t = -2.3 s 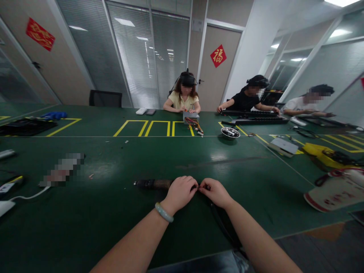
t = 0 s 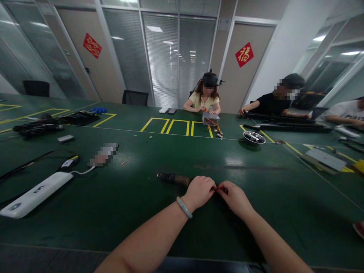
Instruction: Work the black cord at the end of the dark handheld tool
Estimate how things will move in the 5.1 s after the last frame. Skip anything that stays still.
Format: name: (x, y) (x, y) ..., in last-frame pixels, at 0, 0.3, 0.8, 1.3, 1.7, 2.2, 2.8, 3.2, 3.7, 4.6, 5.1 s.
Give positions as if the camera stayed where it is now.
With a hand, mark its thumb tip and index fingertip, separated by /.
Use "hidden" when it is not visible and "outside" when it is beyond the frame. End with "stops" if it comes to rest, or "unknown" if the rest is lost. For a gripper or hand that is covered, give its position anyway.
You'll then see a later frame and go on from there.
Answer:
dark electric screwdriver with black cord: (187, 182) (186, 182) (199, 178) (293, 183) (300, 183) (304, 184) stops
left hand: (215, 191)/(215, 190) (213, 191)/(215, 189) (217, 188)/(223, 182) (220, 200)/(222, 184) (219, 200)/(220, 184) (219, 201)/(220, 183) (212, 197)/(220, 185) stops
right hand: (218, 190)/(218, 192) (220, 189)/(218, 191) (230, 176)/(229, 177) (323, 212)/(321, 217) (324, 215)/(327, 216) (223, 181)/(221, 171) (197, 194)/(192, 187) stops

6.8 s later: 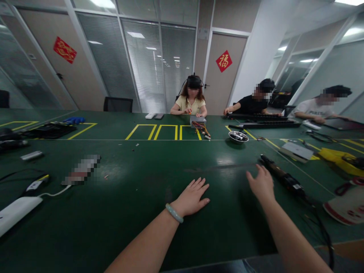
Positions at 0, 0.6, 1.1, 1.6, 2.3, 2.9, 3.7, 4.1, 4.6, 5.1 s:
dark electric screwdriver with black cord: (282, 176) (282, 175) (281, 174) (272, 174) (255, 175) (195, 186) (186, 193) (185, 194) (183, 197) (182, 194)

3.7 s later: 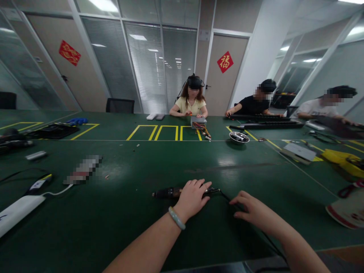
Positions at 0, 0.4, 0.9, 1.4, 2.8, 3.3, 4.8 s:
left hand: (210, 198)/(212, 183) (210, 198)/(212, 185) (208, 199)/(209, 188) (210, 197)/(209, 190) (214, 193)/(211, 189) (207, 195)/(204, 181) (207, 197)/(206, 187)
right hand: (237, 213)/(231, 205) (239, 204)/(236, 206) (219, 203)/(220, 201) (215, 191)/(216, 192) (219, 192)/(219, 193) stops

